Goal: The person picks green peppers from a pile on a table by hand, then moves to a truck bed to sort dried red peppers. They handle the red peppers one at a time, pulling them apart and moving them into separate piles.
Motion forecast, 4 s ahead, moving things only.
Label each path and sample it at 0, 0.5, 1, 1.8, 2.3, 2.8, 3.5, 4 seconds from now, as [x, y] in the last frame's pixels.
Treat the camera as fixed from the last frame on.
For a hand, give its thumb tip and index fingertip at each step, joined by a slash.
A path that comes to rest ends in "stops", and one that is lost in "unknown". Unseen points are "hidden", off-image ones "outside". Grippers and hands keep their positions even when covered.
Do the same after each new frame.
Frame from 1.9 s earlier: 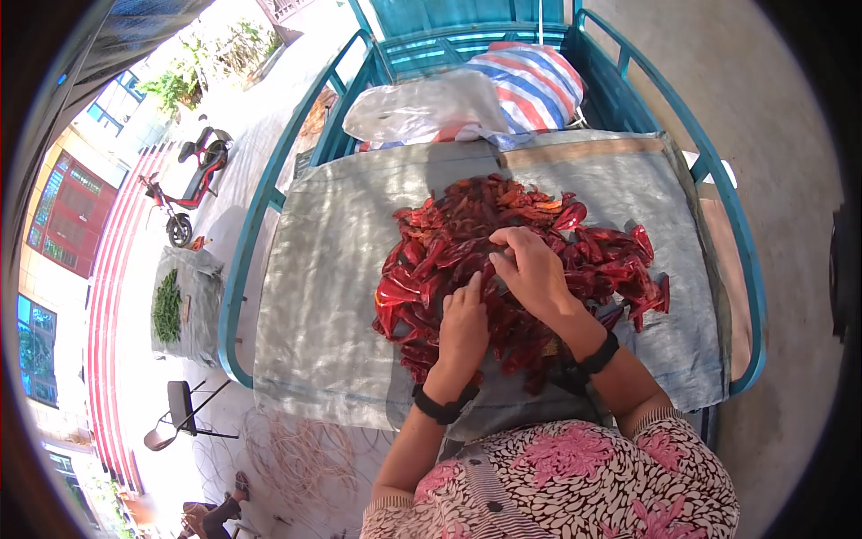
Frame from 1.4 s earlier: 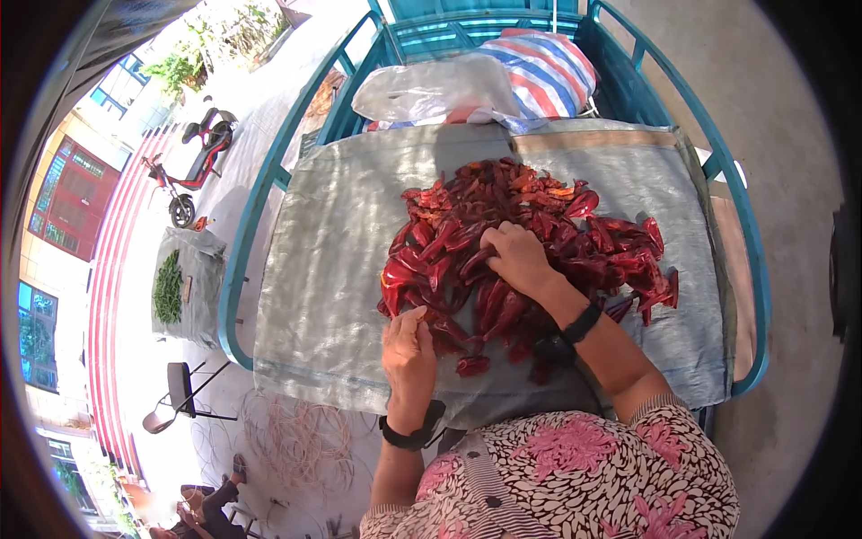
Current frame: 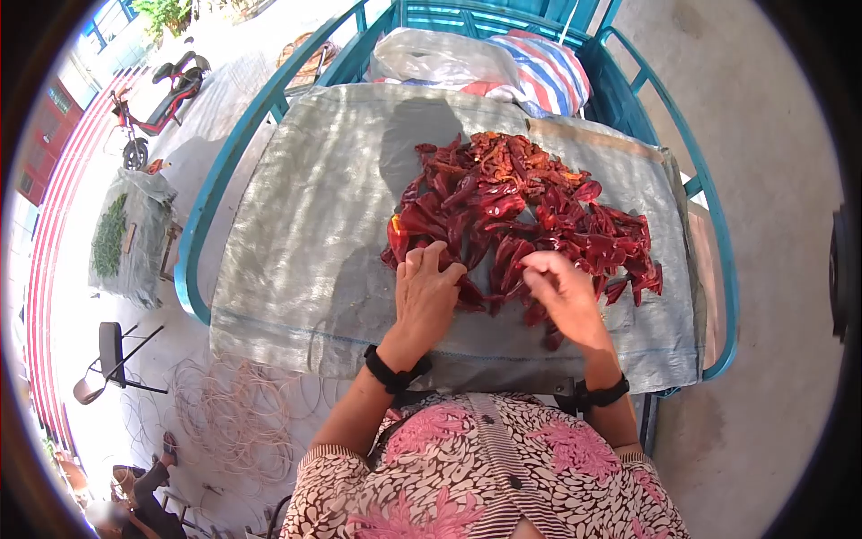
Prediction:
slender dark red dried pepper: [470, 295] [470, 295] [470, 289] [508, 273] [508, 273] hidden hidden hidden
glossy dried red pepper: [519, 269] [519, 259] [542, 263] hidden hidden hidden hidden hidden
long dried red pepper: hidden hidden [444, 260] [448, 263] [453, 262] [483, 262] [494, 260] [494, 260]
pointed dried red pepper: hidden hidden hidden [536, 269] [515, 265] [553, 246] stops
left hand: [454, 287]/[460, 267] [456, 281]/[455, 266] [441, 301]/[446, 283] [430, 280]/[429, 264] [437, 274]/[443, 252] [444, 281]/[449, 263] [445, 268]/[456, 254] [443, 260]/[429, 253]
right hand: [527, 281]/[527, 262] [521, 272]/[529, 236] [492, 300]/[486, 274] [526, 274]/[529, 245] [535, 259]/[530, 243] [497, 291]/[495, 258] [508, 275]/[515, 244] [504, 282]/[506, 251]

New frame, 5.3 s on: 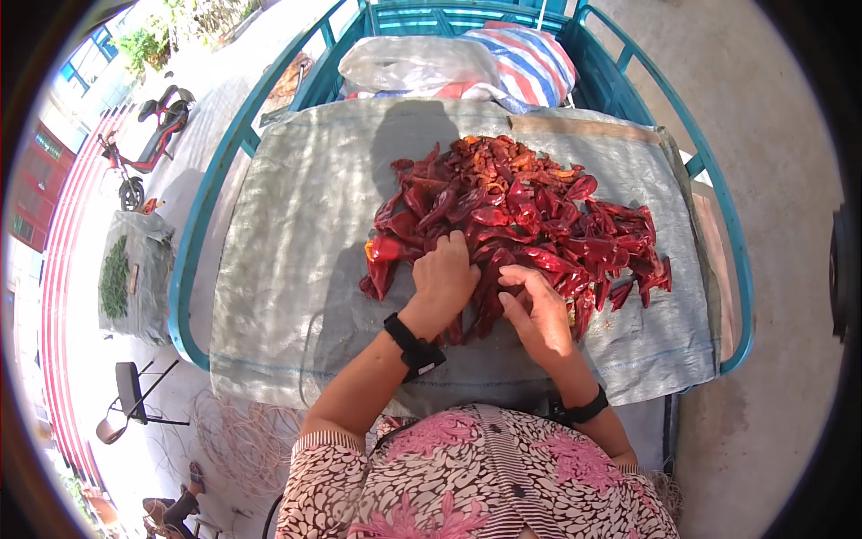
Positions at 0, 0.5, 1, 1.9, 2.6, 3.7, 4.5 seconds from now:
plump dried red pepper: [493, 267] [485, 272] [494, 251] [477, 236] hidden hidden hidden
dark red dried pepper: hidden hidden hidden hidden hidden [455, 280] [428, 305]
left hand: [471, 269]/[455, 237] [455, 298]/[446, 270] [448, 308]/[445, 281] [463, 316]/[470, 291] [451, 298]/[456, 283] [387, 291]/[376, 271] [419, 319]/[415, 293]
right hand: [506, 298]/[506, 269] [520, 254]/[528, 232] [525, 238]/[526, 230] [508, 215]/[500, 184] [483, 220]/[467, 205] [491, 274]/[485, 254] [455, 315]/[441, 289]

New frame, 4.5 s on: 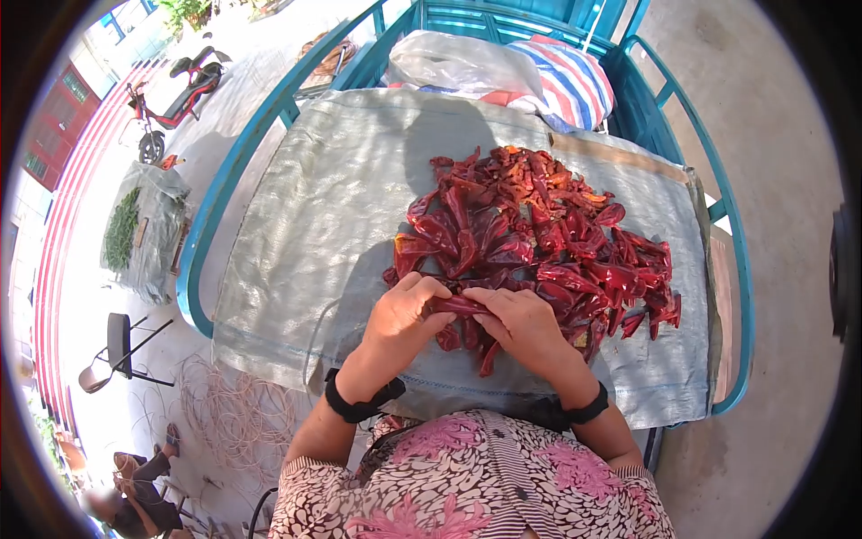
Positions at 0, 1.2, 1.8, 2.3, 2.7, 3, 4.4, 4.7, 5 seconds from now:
dried red pepper with yellow end: [408, 249] [437, 266] [407, 259] [458, 295] [462, 285] stops
left hand: [444, 318]/[445, 291] [435, 271]/[419, 270] [406, 269]/[394, 269] [464, 298]/[461, 285] [437, 248]/[441, 216] [409, 237]/[406, 219] [426, 236]/[427, 207] [444, 222]/[447, 197] [418, 222]/[419, 212]
right hand: [480, 319]/[471, 292] [476, 309]/[474, 279] [475, 296]/[477, 263] [482, 304]/[480, 275] [487, 297]/[490, 271] [494, 295]/[493, 270] [489, 302]/[488, 276] [495, 303]/[494, 278] [496, 298]/[495, 273]

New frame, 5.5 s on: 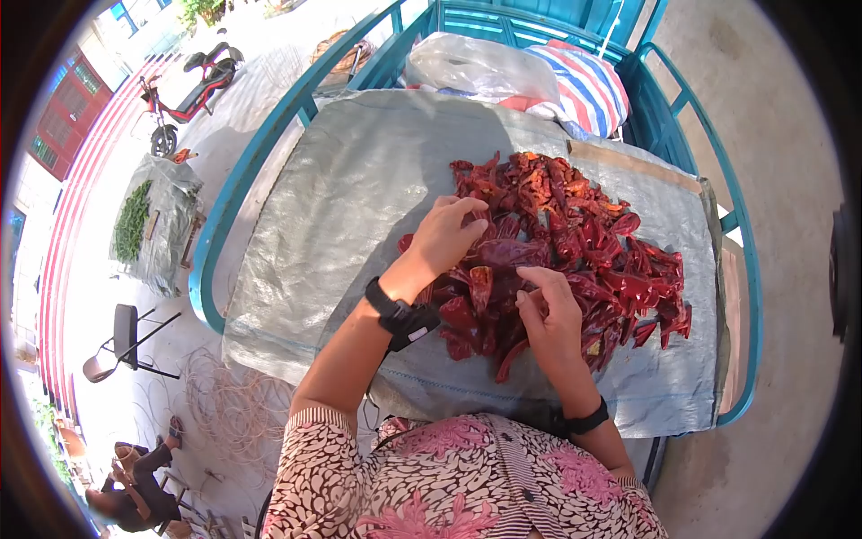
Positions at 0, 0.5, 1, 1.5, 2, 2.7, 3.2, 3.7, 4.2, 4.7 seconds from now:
tapered dried red pepper: hidden hidden hidden hidden [467, 204] [466, 212] [452, 216] stops
left hand: [481, 218]/[480, 206] [479, 233]/[479, 216] [444, 241]/[434, 235] [465, 234]/[467, 210] [466, 217]/[453, 204] [466, 236]/[455, 241] [470, 259]/[462, 269] [477, 278]/[471, 260] [433, 277]/[428, 253] [455, 307]/[456, 286]
right hand: [522, 296]/[523, 270] [529, 292]/[530, 264] [521, 298]/[522, 274] [527, 298]/[527, 277] [525, 299]/[523, 275] [523, 285]/[523, 264] [508, 237]/[515, 217] [540, 244]/[545, 233] [497, 237]/[490, 227] [503, 240]/[501, 232]

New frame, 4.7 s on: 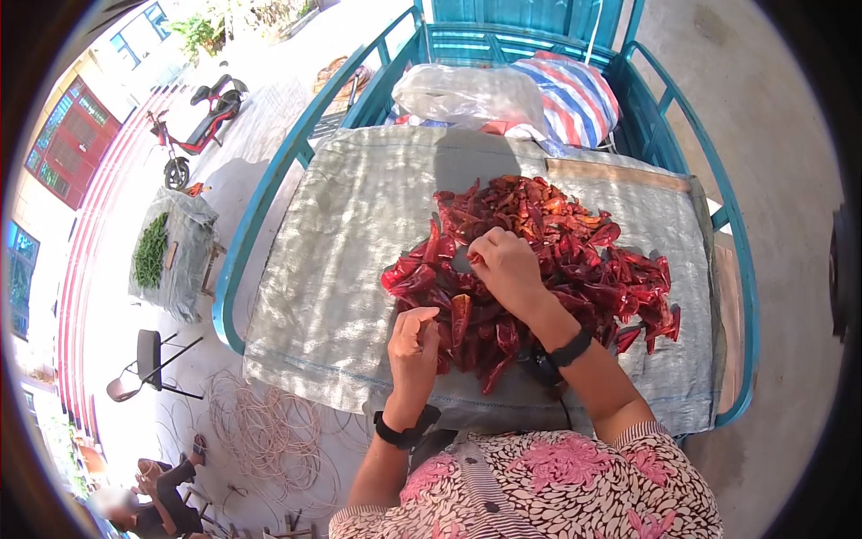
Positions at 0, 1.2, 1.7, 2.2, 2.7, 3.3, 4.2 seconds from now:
left hand: [433, 327]/[431, 309] [484, 326]/[490, 294] [474, 301]/[458, 266] [498, 318]/[496, 289] [502, 309]/[494, 278] [471, 299]/[470, 274] [472, 295]/[468, 261]
right hand: [474, 265]/[473, 258] [522, 308]/[518, 281] [578, 253]/[580, 233] [584, 255]/[582, 240] [594, 253]/[595, 235] [625, 244]/[620, 224] [562, 281]/[578, 265]

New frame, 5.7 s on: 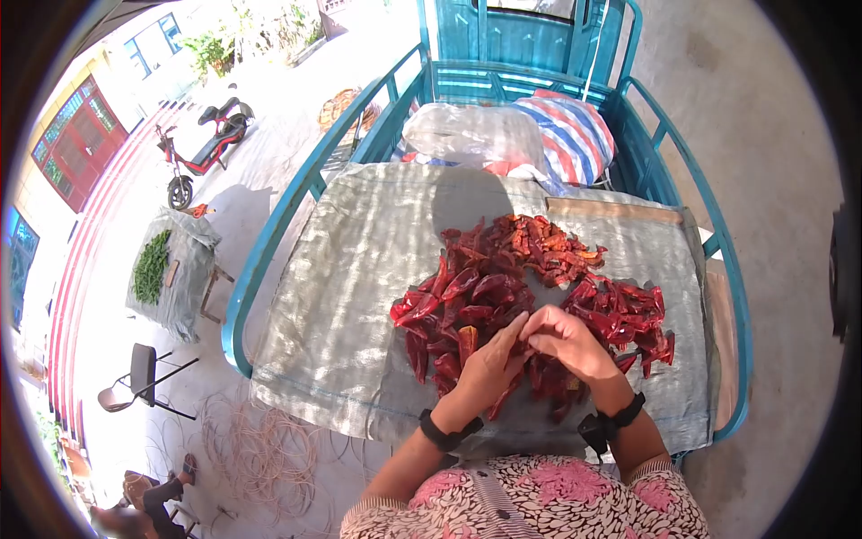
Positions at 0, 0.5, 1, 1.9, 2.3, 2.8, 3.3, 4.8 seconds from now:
long glossy dried red pepper: hidden hidden [580, 295] [585, 318] [581, 309] [552, 301] hidden hidden
left hand: [526, 353]/[526, 313] [529, 341]/[531, 307] [511, 369]/[518, 344] [516, 357]/[519, 332] [511, 382]/[509, 354] [524, 388]/[520, 361] [476, 357]/[460, 352] [429, 363]/[420, 338]
right hand: [531, 339]/[526, 333] [592, 298]/[577, 284] [603, 290]/[599, 280] [605, 327]/[613, 303] [605, 314]/[610, 305] [522, 387]/[515, 352] [566, 312]/[581, 290] [571, 307]/[585, 278]

